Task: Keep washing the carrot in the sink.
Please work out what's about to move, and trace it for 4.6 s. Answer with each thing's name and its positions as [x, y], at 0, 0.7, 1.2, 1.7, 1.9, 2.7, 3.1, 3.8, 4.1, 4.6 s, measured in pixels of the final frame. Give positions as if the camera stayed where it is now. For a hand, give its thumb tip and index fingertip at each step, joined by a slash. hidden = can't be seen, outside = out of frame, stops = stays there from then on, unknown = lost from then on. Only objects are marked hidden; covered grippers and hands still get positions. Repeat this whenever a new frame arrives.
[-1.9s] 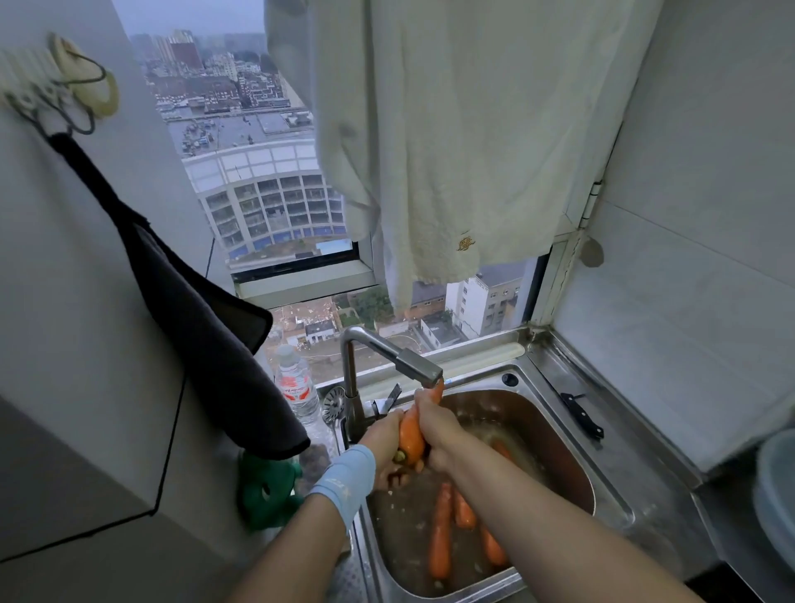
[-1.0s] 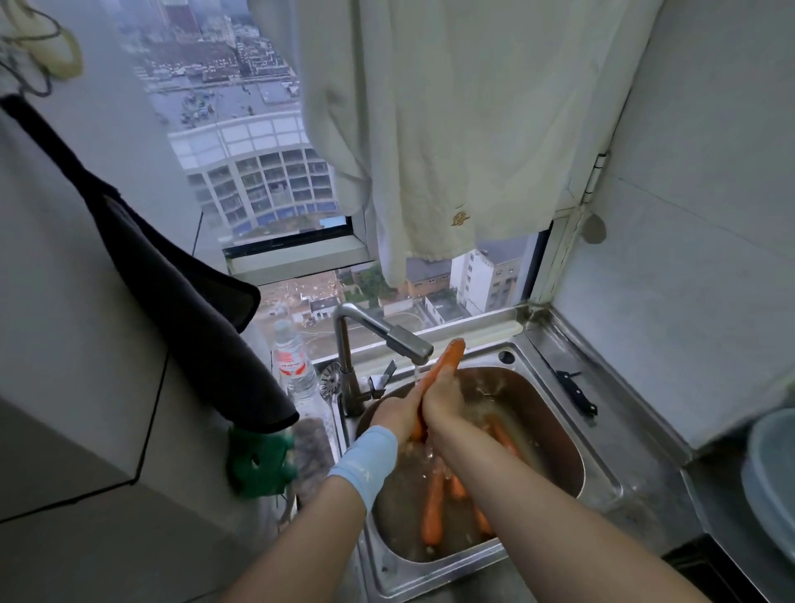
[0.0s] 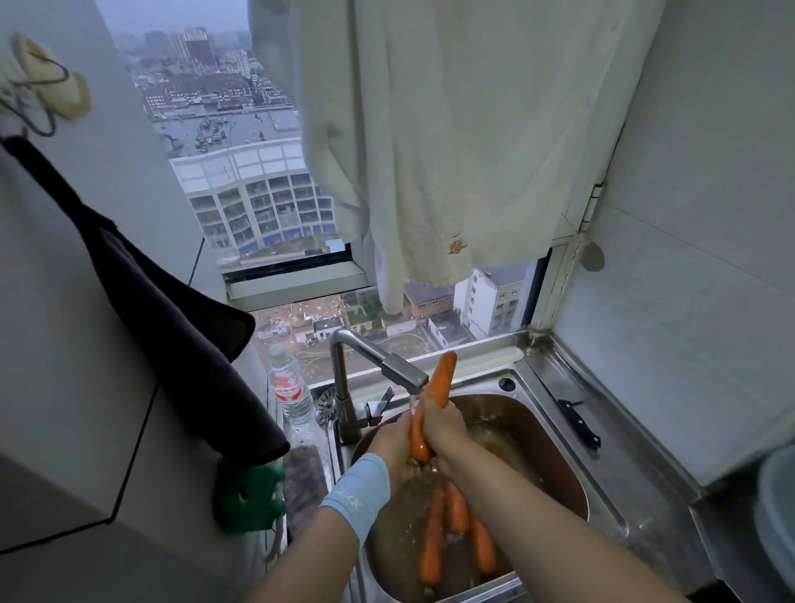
large carrot: [431, 405] [418, 416] [418, 425] [423, 464] [437, 469] [446, 471] [444, 475] [449, 466] [441, 465] [450, 463]
left hand: [416, 410]/[429, 425] [396, 405]/[406, 437] [399, 415]/[403, 454] [414, 419]/[419, 414] [413, 395]/[425, 417] [394, 395]/[409, 393] [384, 392]/[407, 409] [394, 385]/[410, 405] [400, 402]/[407, 400] [416, 401]/[421, 404]
right hand: [426, 387]/[420, 403] [424, 389]/[412, 412] [402, 405]/[406, 415] [417, 411]/[399, 447] [424, 404]/[409, 458] [415, 408]/[409, 454] [413, 402]/[406, 454] [412, 394]/[407, 452] [407, 403]/[395, 432] [423, 393]/[412, 441]

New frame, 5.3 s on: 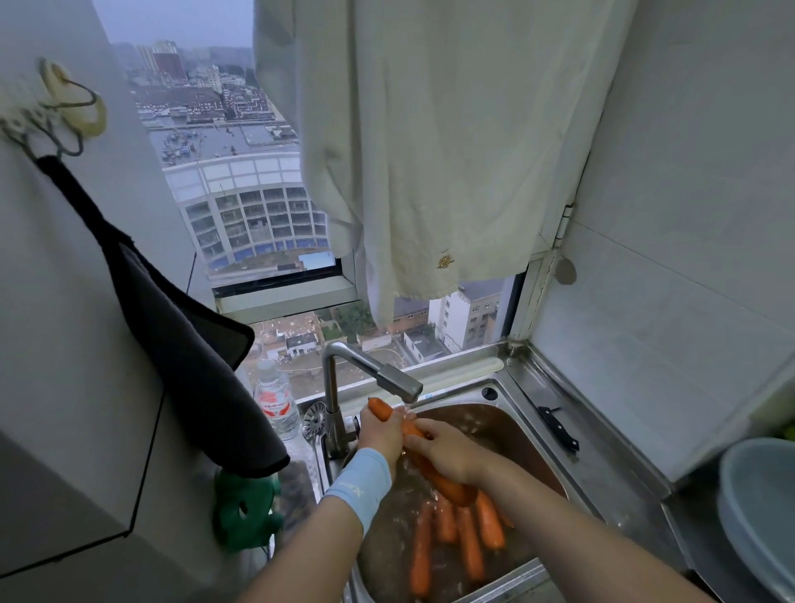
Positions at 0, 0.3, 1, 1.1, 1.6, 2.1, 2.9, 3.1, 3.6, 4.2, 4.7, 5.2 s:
large carrot: [422, 455] [428, 452] [427, 454] [432, 456] [438, 460] [424, 453] [435, 459] [444, 464] stops
left hand: [398, 406]/[391, 406] [374, 389]/[395, 402] [392, 414]/[390, 404] [404, 416]/[403, 407] [384, 395]/[401, 401] [367, 396]/[388, 410] [383, 382]/[405, 393] [403, 400]/[413, 397] [405, 404]/[418, 398] [401, 395]/[408, 390] [395, 404]/[408, 401] [407, 407]/[419, 407]
right hand: [403, 435]/[395, 433] [403, 430]/[394, 418] [408, 444]/[412, 444] [418, 434]/[415, 452] [410, 437]/[417, 442] [385, 449]/[394, 419] [407, 425]/[402, 434] [413, 415]/[411, 450] [412, 452]/[417, 455] [401, 439]/[405, 435] [405, 418]/[412, 458] [422, 400]/[416, 457]

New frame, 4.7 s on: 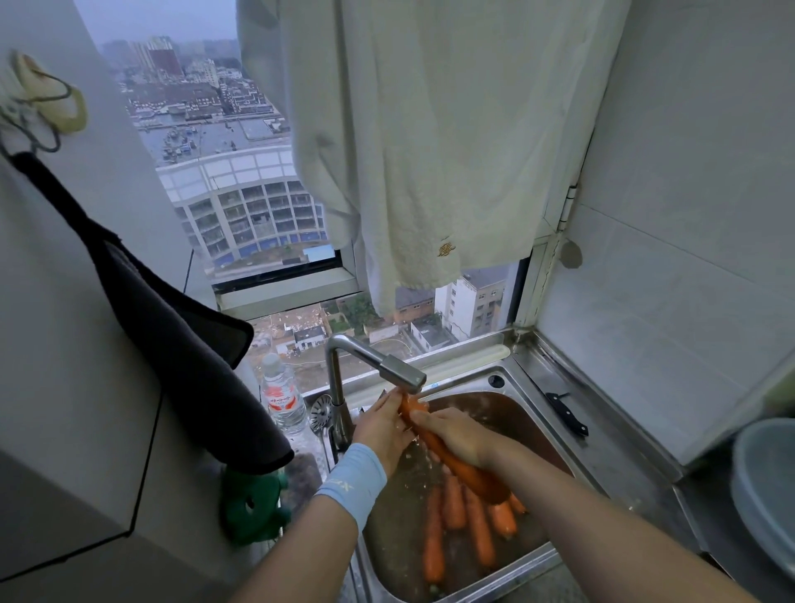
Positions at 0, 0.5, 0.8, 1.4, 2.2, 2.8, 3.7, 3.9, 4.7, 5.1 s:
large carrot: [452, 453] [454, 456] [432, 448] [412, 431] [420, 404] [424, 391] [424, 398] [417, 402] [434, 393] [418, 403]
left hand: [400, 395]/[412, 392] [412, 398]/[423, 397] [400, 388]/[413, 398] [410, 404]/[411, 404] [396, 398]/[406, 409] [393, 394]/[407, 424] [403, 403]/[409, 416] [387, 404]/[396, 418] [413, 385]/[419, 422] [383, 403]/[392, 435]
right hand: [410, 409]/[418, 448] [427, 390]/[423, 448] [410, 408]/[403, 432] [403, 392]/[389, 418] [413, 392]/[400, 416] [413, 394]/[409, 400] [415, 394]/[410, 407] [392, 411]/[399, 414] [451, 363]/[424, 394] [401, 400]/[401, 401]

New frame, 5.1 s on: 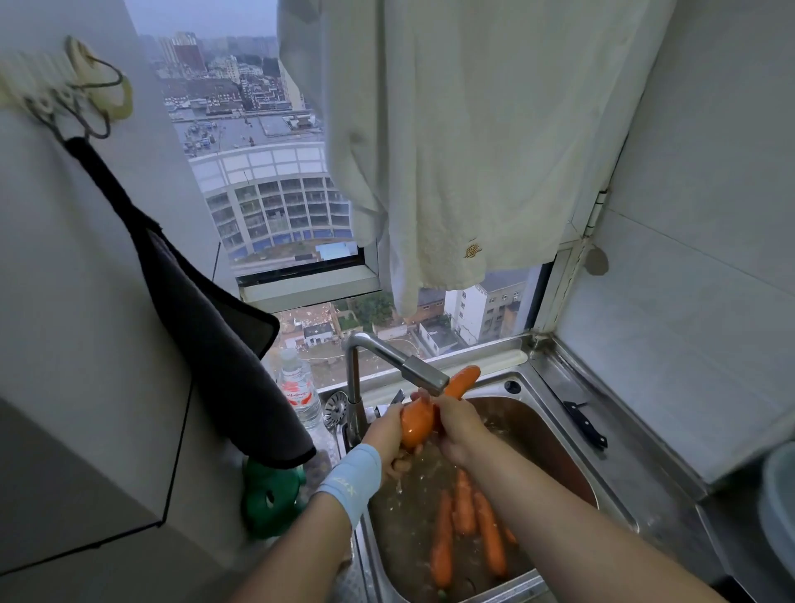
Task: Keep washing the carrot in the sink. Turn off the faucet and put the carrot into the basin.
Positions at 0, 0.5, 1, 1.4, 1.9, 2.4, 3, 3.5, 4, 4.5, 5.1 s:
large carrot: [437, 405] [429, 444] [455, 450] [445, 432] [443, 440] [438, 436] [440, 412] [452, 446] [446, 524] [437, 535] [437, 535]
left hand: [402, 404]/[410, 437] [408, 401]/[415, 413] [411, 382]/[425, 397] [444, 408]/[432, 407] [399, 396]/[413, 403] [424, 437]/[424, 432] [424, 407]/[411, 419] [432, 465]/[433, 471] [425, 486]/[429, 498] [395, 457]/[402, 461] [360, 415]/[351, 388]
right hand: [420, 402]/[419, 402] [429, 393]/[412, 432] [424, 447]/[424, 445] [435, 456]/[432, 426] [448, 471]/[448, 439] [426, 423]/[431, 435] [415, 406]/[414, 420] [434, 462]/[449, 470] [435, 539]/[458, 535] [405, 508]/[397, 510] [388, 411]/[388, 398]

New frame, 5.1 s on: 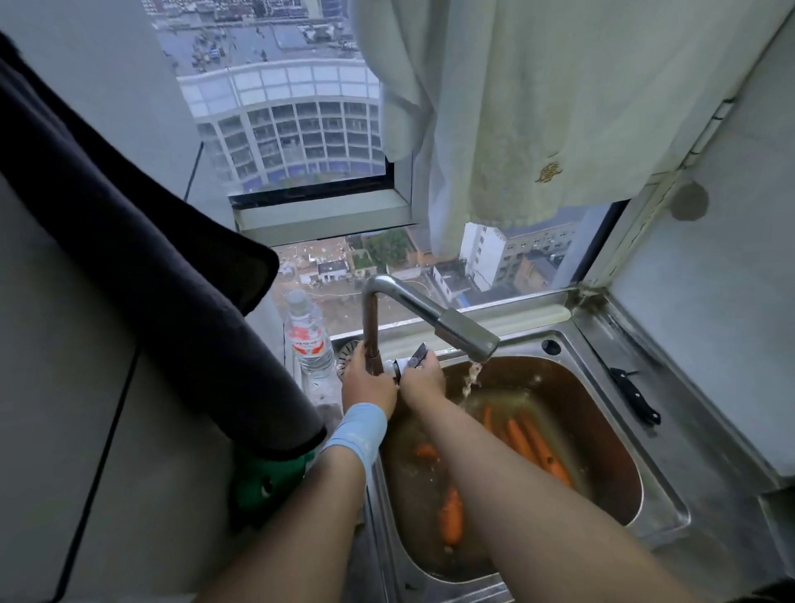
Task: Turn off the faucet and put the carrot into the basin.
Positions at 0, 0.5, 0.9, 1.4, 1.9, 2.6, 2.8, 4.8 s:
large carrot: [452, 507] [452, 507] [452, 507] [452, 507] [452, 507] [464, 484] [475, 473] [486, 444]
carrot: [533, 507] [533, 507] [533, 507] [533, 507] [533, 507] [508, 473] [514, 452] [471, 493]
carrot: [522, 444] [522, 444] [522, 444] [522, 444] [522, 444] [522, 444] [522, 444] [530, 479]
carrot: [547, 453] [547, 453] [547, 453] [547, 453] [547, 453] [547, 453] [547, 453] [534, 465]
left hand: [380, 373]/[370, 340] [371, 373]/[366, 340] [380, 377]/[374, 343] [427, 425]/[429, 423] [467, 457]/[465, 465] [472, 491]/[452, 486] [488, 478]/[460, 474] [514, 444]/[495, 425]
right hand: [411, 369]/[412, 354] [396, 394]/[405, 348] [405, 393]/[413, 345] [464, 402]/[455, 387] [503, 480]/[499, 466] [492, 478]/[501, 476] [496, 454]/[510, 448] [525, 480]/[549, 447]

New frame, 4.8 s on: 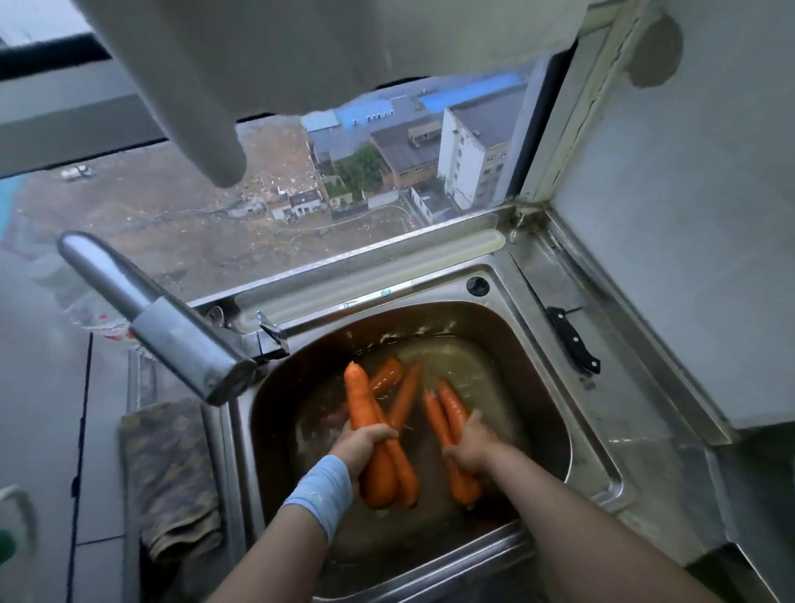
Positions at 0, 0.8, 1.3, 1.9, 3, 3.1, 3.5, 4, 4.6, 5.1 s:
large carrot: [369, 435] [350, 452] [369, 420] [357, 408] outside outside outside outside outside hidden
carrot: [396, 458] [400, 425] [426, 429] [426, 429] [426, 429] [426, 429] [426, 429] [426, 429] [426, 429] [444, 439]
carrot: [448, 448] [433, 455] [423, 436] [419, 470] outside outside outside outside outside hidden
carrot: [460, 425] [415, 425] [460, 404] [459, 434] outside outside outside outside outside hidden
left hand: [411, 427]/[400, 395] [391, 461]/[372, 439] [374, 441]/[365, 400] [357, 433]/[354, 379] outside outside outside outside [472, 436]/[472, 423] [423, 437]/[432, 416]
right hand: [445, 448]/[478, 403] [389, 464]/[393, 429] [409, 443]/[425, 402] [406, 470]/[431, 443] outside outside outside outside [516, 461]/[506, 434] [432, 463]/[430, 427]

